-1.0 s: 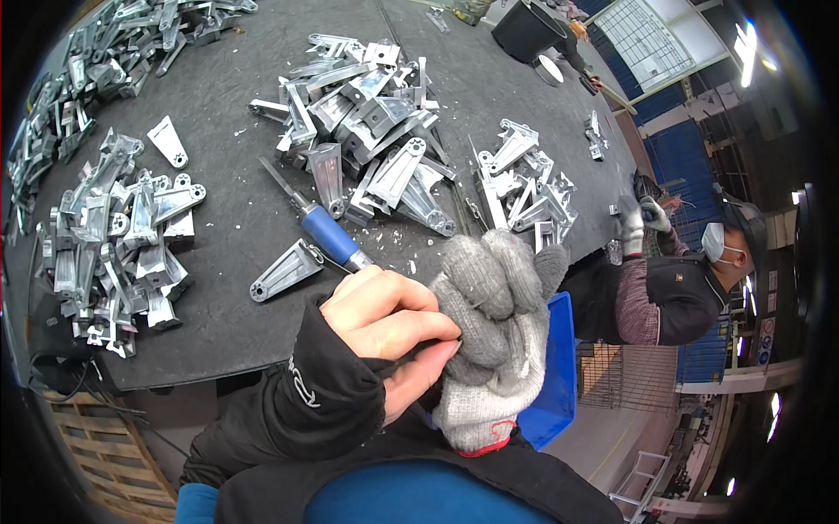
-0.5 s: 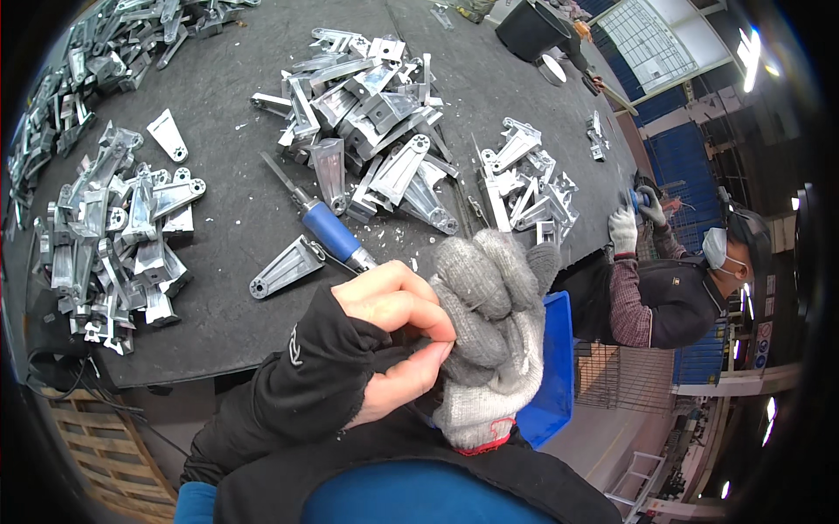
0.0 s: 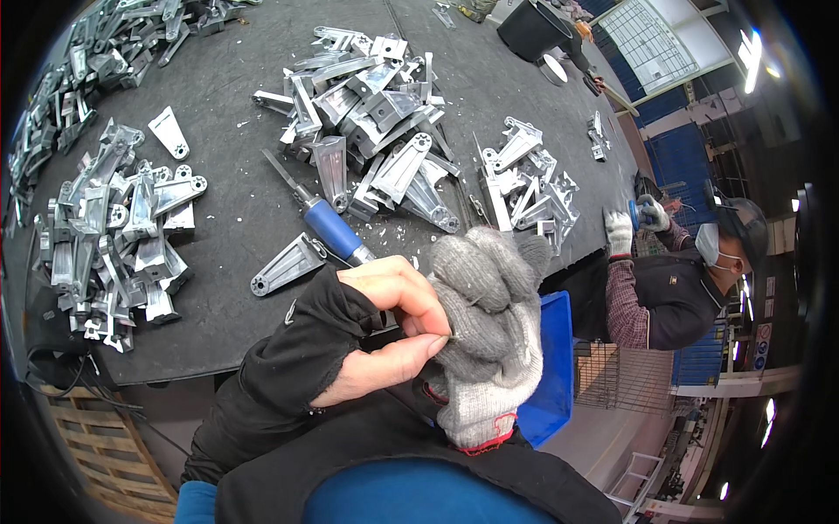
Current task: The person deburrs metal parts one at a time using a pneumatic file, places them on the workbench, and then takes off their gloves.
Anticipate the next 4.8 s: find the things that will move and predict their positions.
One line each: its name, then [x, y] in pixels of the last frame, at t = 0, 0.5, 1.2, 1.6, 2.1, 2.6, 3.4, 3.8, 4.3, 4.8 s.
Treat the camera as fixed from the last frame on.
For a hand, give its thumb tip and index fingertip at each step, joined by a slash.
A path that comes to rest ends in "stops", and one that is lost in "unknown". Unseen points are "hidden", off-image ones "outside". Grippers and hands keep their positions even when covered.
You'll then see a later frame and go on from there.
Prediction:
grey-white knit work glove with red cuff: [437, 377] [438, 377] [434, 379] [432, 380] [432, 378] [432, 377] [432, 371] [435, 335] [437, 378] [471, 324]
left hand: [434, 351]/[435, 340] [448, 346]/[448, 327] [442, 347]/[447, 336] [431, 345]/[436, 336] [439, 341]/[440, 331] [429, 344]/[435, 336] [412, 359]/[406, 353] [230, 396]/[235, 373] [437, 343]/[456, 324] [307, 406]/[298, 384]
right hand: [541, 241]/[522, 291] [512, 269]/[487, 229] [520, 250]/[496, 288] [522, 259]/[481, 242] [537, 277]/[498, 270] [519, 275]/[477, 232] [516, 243]/[482, 252] [551, 235]/[525, 286] [519, 260]/[494, 324] [592, 248]/[557, 294]

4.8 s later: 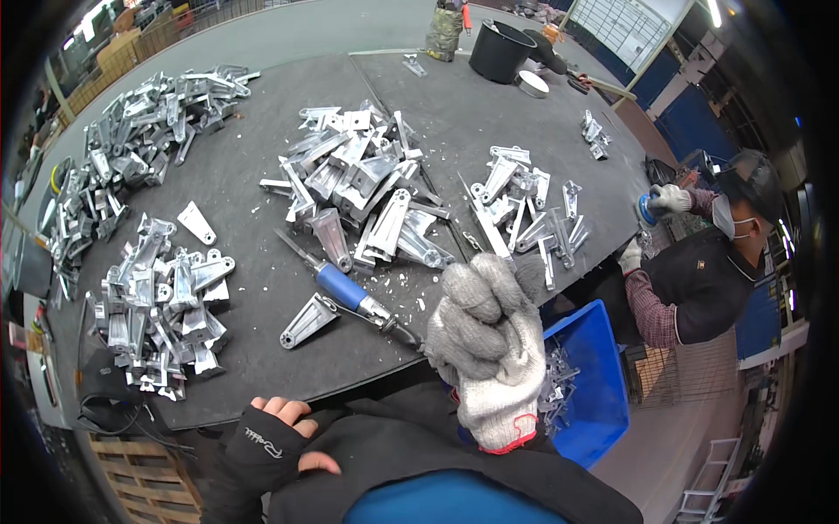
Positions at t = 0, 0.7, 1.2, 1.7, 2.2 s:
grey-white knit work glove with red cuff: [443, 347] [343, 297] [327, 324] [292, 327] [352, 286]
left hand: [333, 436]/[324, 417] [312, 309]/[312, 289] [338, 370]/[340, 341] [263, 341]/[261, 331] [346, 336]/[336, 308]
right hand: [552, 256]/[522, 307] [481, 232]/[479, 207] [340, 370]/[342, 352] [304, 357]/[288, 328] [325, 383]/[329, 362]

